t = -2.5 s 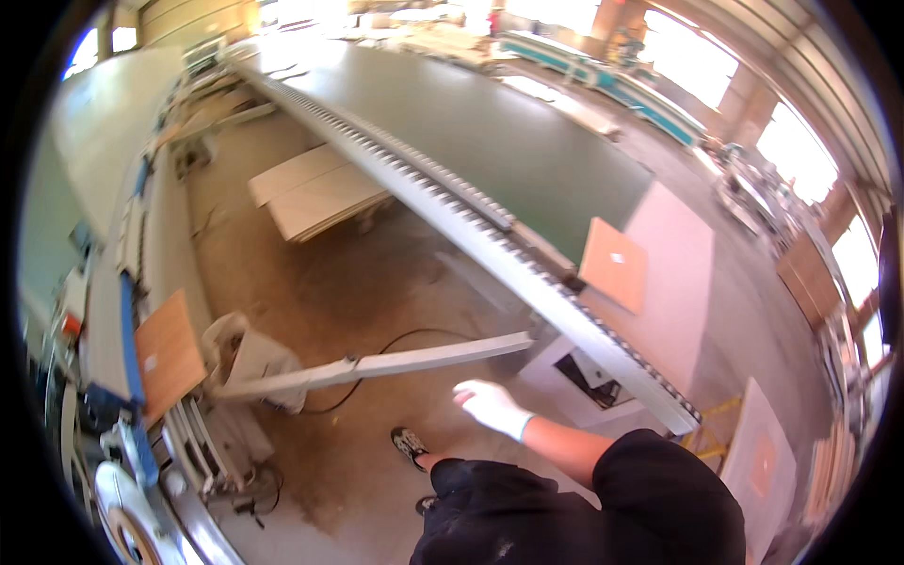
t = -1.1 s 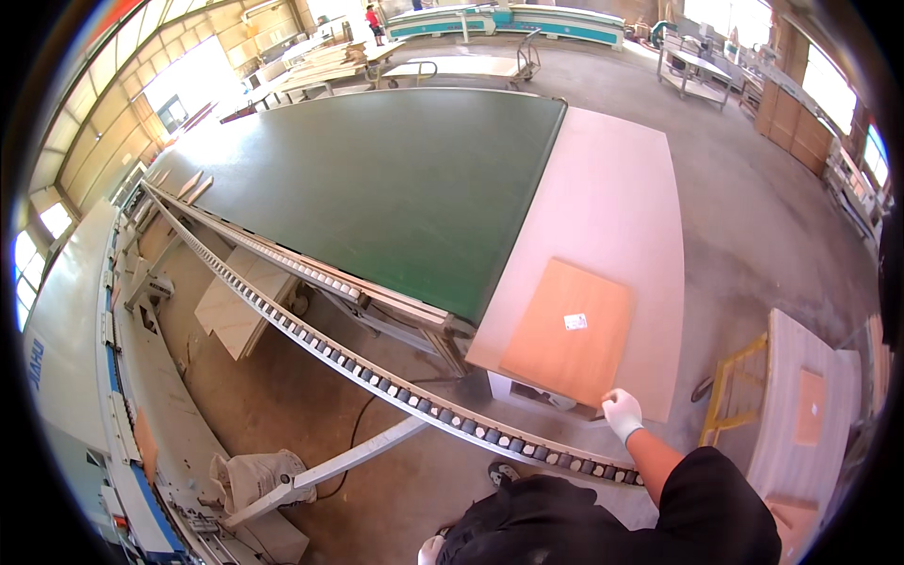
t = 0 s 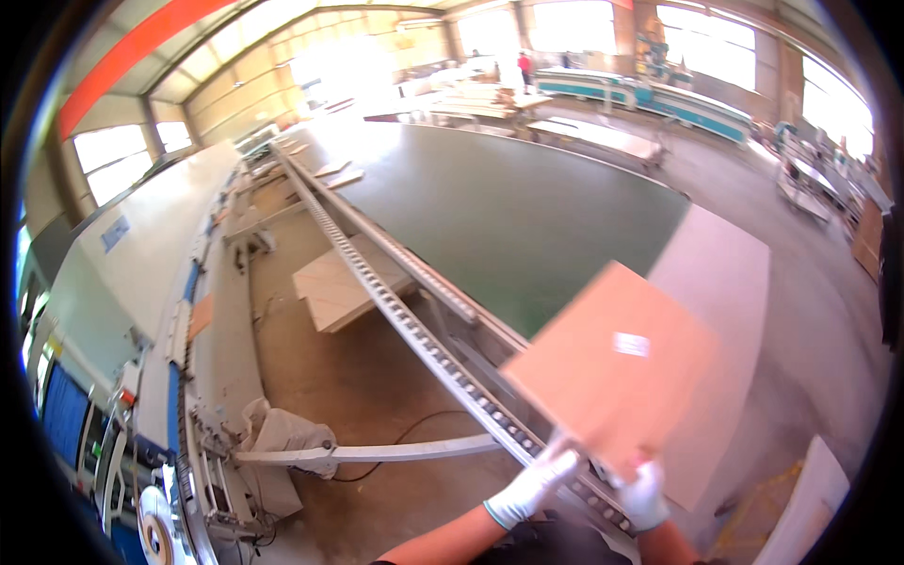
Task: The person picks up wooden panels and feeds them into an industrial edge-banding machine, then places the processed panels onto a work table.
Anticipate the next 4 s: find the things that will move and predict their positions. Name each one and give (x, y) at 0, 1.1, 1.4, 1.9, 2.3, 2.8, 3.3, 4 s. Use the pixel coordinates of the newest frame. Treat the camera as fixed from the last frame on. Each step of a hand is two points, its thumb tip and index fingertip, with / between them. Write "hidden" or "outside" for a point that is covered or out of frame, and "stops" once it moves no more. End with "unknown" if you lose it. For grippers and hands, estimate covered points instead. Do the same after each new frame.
large wooden panel with label: (614, 364) (417, 450) (354, 527) (250, 547) (239, 559) (187, 505) (219, 499) (226, 292)
left hand: (572, 450)/(580, 434) (399, 525)/(384, 516) (334, 561)/(319, 549) outside outside outside outside outside
right hand: (634, 454)/(626, 456) (526, 398)/(516, 390) (419, 422)/(401, 409) (356, 490)/(365, 495) (371, 520)/(373, 522) (340, 525)/(340, 526) (301, 490)/(300, 488) (279, 465)/(277, 469)

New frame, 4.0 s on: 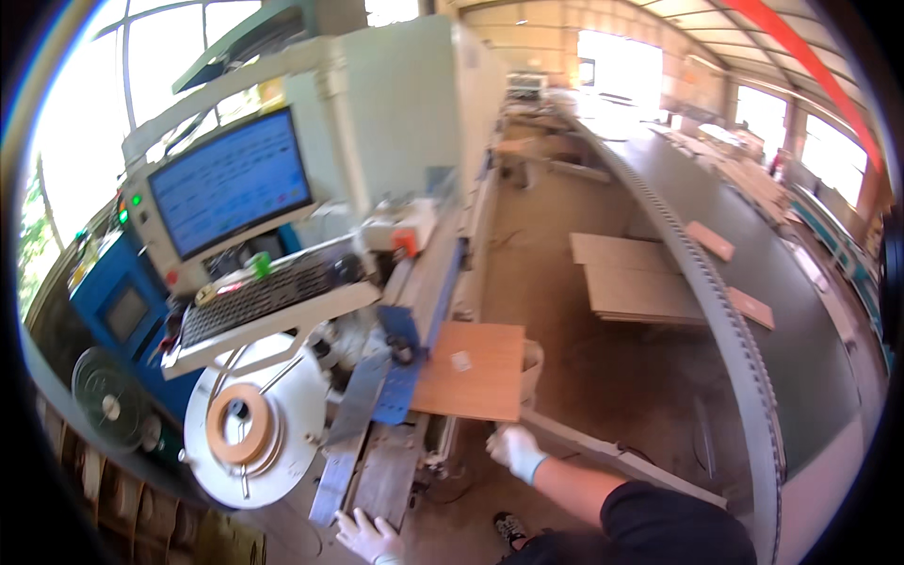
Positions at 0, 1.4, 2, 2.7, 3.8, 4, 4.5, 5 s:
small narrow wooden panel with label: (750, 307) (750, 307) (750, 307) (780, 482) (717, 490) (706, 492) (681, 496) (488, 486)
left hand: (379, 519)/(357, 510) outside outside outside (681, 498)/(677, 499) (623, 493)/(622, 501) (659, 497)/(655, 501) (484, 512)/(489, 503)
right hand: (502, 432)/(499, 435) (760, 503)/(768, 495) (765, 508)/(763, 504) (782, 488)/(776, 488) (748, 500)/(740, 493) (726, 497)/(722, 488) (732, 521)/(724, 512) (699, 520)/(688, 518)

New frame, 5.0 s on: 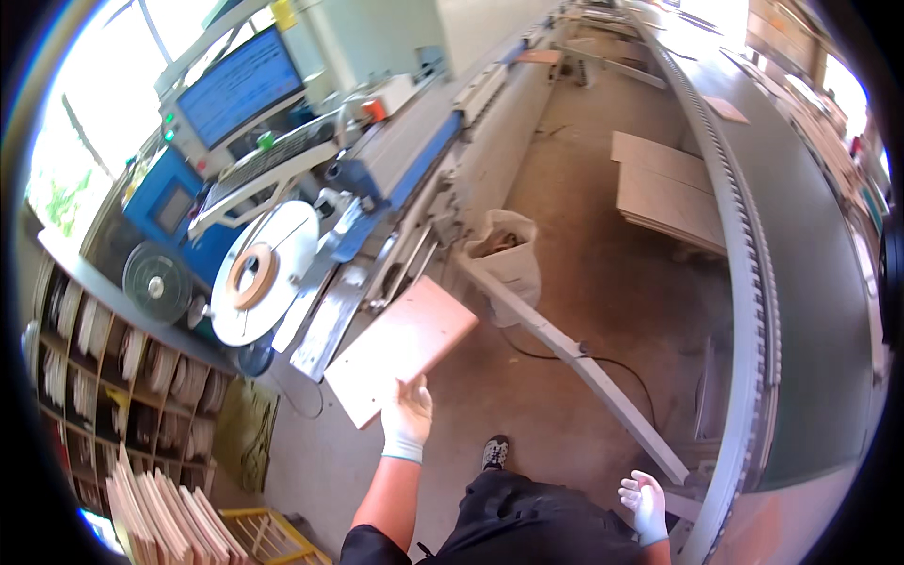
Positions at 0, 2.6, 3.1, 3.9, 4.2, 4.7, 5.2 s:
small narrow wooden panel with label: (401, 350) (404, 203) hidden hidden hidden hidden hidden
grooved wooden panel with label: hidden hidden (779, 519) (763, 539) (793, 529) (771, 449) (531, 384)
left hand: (389, 376)/(400, 369) (396, 386)/(394, 374) (487, 439)/(488, 428) (523, 457)/(519, 453) (561, 433)/(554, 431) (726, 421)/(727, 428) (504, 401)/(515, 390)
right hand: (640, 480)/(631, 472) (711, 523)/(719, 517) (718, 527)/(725, 531) (705, 559)/(701, 552) (746, 564)/(745, 557) (759, 531)/(752, 513) (697, 395)/(668, 388)

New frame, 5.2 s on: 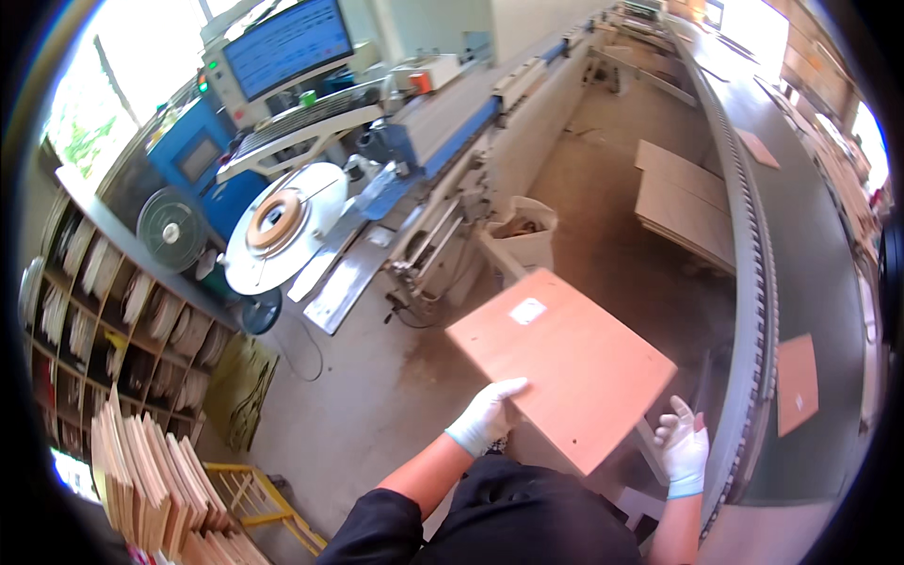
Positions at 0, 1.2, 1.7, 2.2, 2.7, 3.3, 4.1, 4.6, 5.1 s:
grooved wooden panel with label: (561, 364) (373, 266) (395, 236) (404, 203) (536, 107) stops
grooved wooden panel with label: (797, 383) (797, 383) (797, 383) (797, 383) (797, 383) hidden hidden (836, 466) (631, 350)
left hand: (524, 381)/(534, 372) (386, 298)/(400, 296) (391, 279)/(402, 280) (418, 230)/(427, 232) (416, 322)/(425, 327) (506, 425)/(497, 421) (542, 435)/(533, 429) (707, 421)/(708, 445) (589, 379)/(599, 377)
right hand: (702, 410)/(676, 397) (589, 484)/(584, 480) (585, 502)/(582, 495) (577, 528)/(577, 526) (690, 556)/(692, 552) (674, 559)/(689, 557) outside outside (746, 422)/(729, 410)

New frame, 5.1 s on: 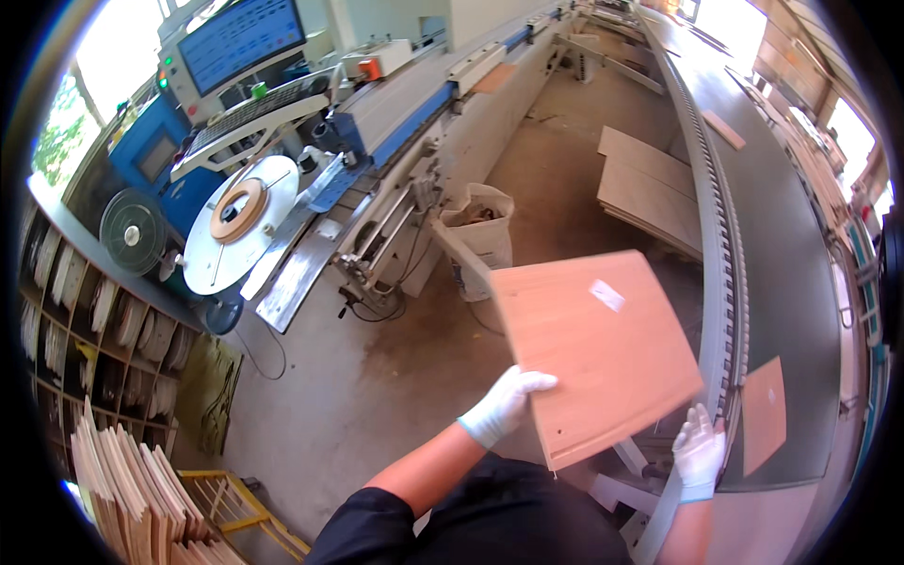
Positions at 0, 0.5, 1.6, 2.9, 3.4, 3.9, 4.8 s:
grooved wooden panel with label: (593, 353) (330, 317) (342, 277) (401, 189) (524, 47) stops
square wooden panel with label: (763, 414) (763, 414) (763, 414) (763, 414) (763, 414) (751, 546) (770, 548)
left hand: (551, 376)/(563, 373) (356, 397)/(358, 387) (356, 329)/(370, 320) (417, 205)/(429, 206) (423, 355)/(425, 348) (462, 419)/(465, 409) (559, 440)/(551, 433)
right hand: (720, 416)/(701, 403) (655, 441)/(639, 437) (620, 480)/(616, 483) (570, 550)/(571, 549) (669, 552)/(672, 549) (652, 548)/(669, 550) (654, 562)/(651, 556)

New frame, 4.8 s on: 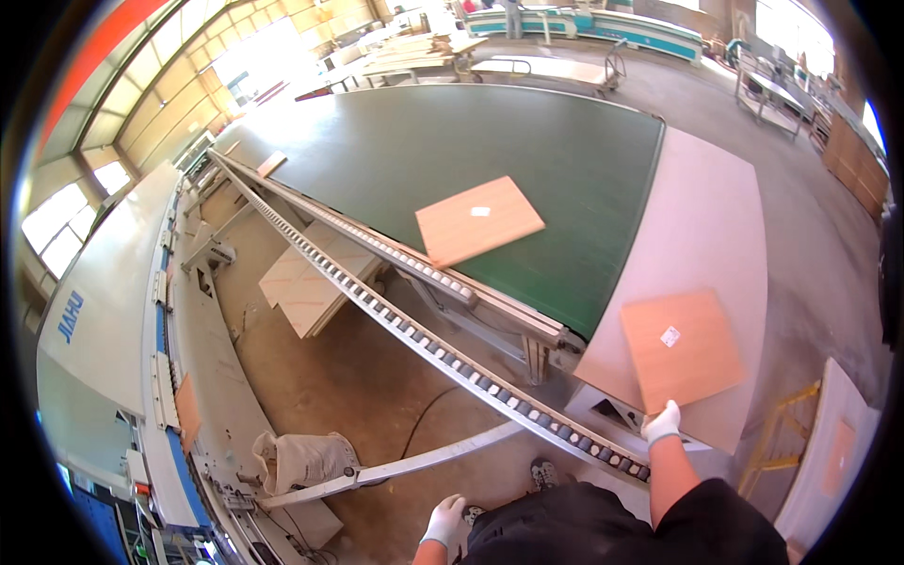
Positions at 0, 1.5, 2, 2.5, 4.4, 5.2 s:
square wooden panel with label: (682, 347) (303, 506) outside outside (196, 460) (196, 460)
square wooden panel with label: (479, 220) (479, 220) (479, 220) (479, 220) (479, 220) (670, 355)
left hand: (463, 495)/(462, 493) (359, 562)/(363, 545) outside outside outside/(397, 558) (444, 531)/(447, 524)
right hand: (673, 393)/(665, 393) (433, 529)/(425, 521) (443, 490)/(438, 483) (458, 501)/(447, 489) (662, 404)/(675, 394) (668, 414)/(659, 414)

